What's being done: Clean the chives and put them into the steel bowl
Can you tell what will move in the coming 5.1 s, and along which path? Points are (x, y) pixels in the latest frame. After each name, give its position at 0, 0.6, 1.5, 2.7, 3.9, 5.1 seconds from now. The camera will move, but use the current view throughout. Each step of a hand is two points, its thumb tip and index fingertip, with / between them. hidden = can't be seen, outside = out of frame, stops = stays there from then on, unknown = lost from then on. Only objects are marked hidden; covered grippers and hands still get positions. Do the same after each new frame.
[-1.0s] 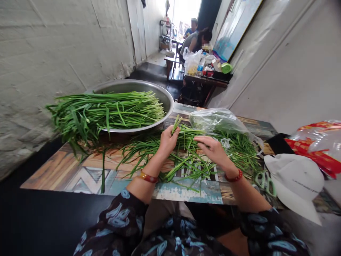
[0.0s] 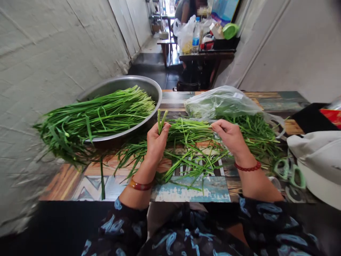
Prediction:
bunch of green chives: (160, 131) (167, 136) (178, 143) (177, 141) (179, 141) (177, 140)
left hand: (168, 124)/(170, 128) (183, 136)/(179, 138) (184, 141)/(189, 138) (179, 138)/(185, 136) (180, 140)/(182, 140) (176, 138)/(179, 136)
right hand: (211, 126)/(210, 130) (216, 123)/(213, 123) (201, 135)/(197, 137) (222, 119)/(216, 125) (195, 136)/(194, 141) (202, 134)/(202, 137)

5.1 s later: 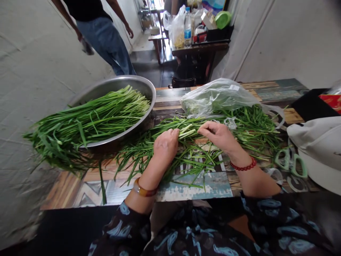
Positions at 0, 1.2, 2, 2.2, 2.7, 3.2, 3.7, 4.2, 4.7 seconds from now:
left hand: (174, 137)/(178, 135) (178, 140)/(179, 141) (174, 140)/(175, 140) (173, 139)/(175, 137) (174, 141)/(179, 139) (177, 143)/(181, 140) (182, 140)/(181, 145) (183, 142)/(182, 147) (185, 140)/(183, 145)
right hand: (199, 131)/(200, 134) (194, 129)/(195, 130) (214, 116)/(213, 121) (210, 118)/(206, 128) (192, 139)/(189, 117) (184, 149)/(178, 129) (187, 139)/(187, 134) (187, 140)/(188, 141) (196, 128)/(194, 132)

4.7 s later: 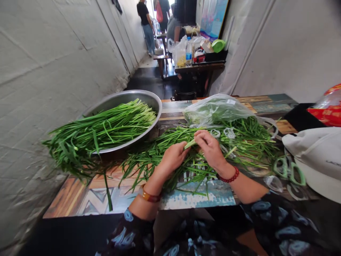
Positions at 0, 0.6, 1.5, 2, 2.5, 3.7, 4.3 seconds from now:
right hand: (199, 136)/(198, 140) (196, 142)/(192, 142) (198, 141)/(197, 144) (206, 131)/(202, 137) (195, 142)/(194, 144) (193, 146)/(192, 146) (209, 136)/(213, 143)

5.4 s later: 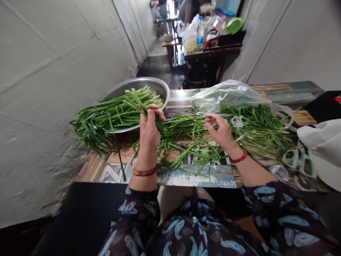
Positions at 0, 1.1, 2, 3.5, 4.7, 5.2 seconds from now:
bunch of green chives: (152, 118) (76, 135) (121, 113) hidden hidden hidden
left hand: (150, 108)/(158, 109) outside (148, 115)/(144, 106) (204, 141)/(208, 141) (196, 132)/(199, 126) (188, 129)/(187, 125)
right hand: (205, 125)/(206, 118) (188, 133)/(181, 130) (181, 132)/(178, 131) (216, 119)/(209, 116) (210, 129)/(210, 128) (210, 127)/(210, 126)

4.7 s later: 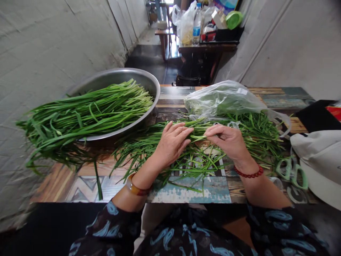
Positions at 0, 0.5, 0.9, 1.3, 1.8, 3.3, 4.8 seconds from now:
single chive stalk: (193, 138) (188, 137) (191, 142) (191, 141) (193, 141) (194, 142) (205, 145)
left hand: (190, 140)/(194, 133) (181, 139)/(181, 134) (193, 144)/(194, 147) (191, 142)/(188, 151) (190, 144)/(188, 146) (193, 144)/(191, 145) (193, 139)/(192, 139)
right hand: (206, 138)/(206, 137) (207, 135)/(207, 135) (201, 140)/(200, 141) (197, 140)/(197, 142) (197, 138)/(197, 138) (196, 141)/(197, 144) (204, 141)/(199, 146)

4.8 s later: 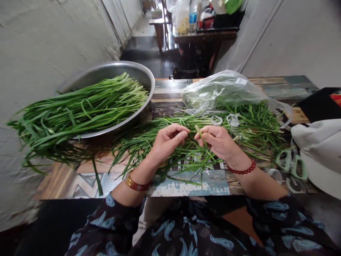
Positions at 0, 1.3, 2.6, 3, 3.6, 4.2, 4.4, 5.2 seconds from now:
single chive stalk: (202, 139) (192, 139) stops
left hand: (190, 133)/(189, 134) (189, 138)/(188, 141) (187, 138)/(186, 142) (188, 137)/(187, 141) (189, 138)/(187, 141) (179, 136)/(179, 137) (186, 134)/(184, 138) (183, 137)/(184, 139)
right hand: (200, 135)/(196, 140) (188, 141)/(193, 143) (189, 141)/(194, 144) (190, 140)/(196, 143) (193, 138)/(195, 143) (188, 141)/(192, 143) stops

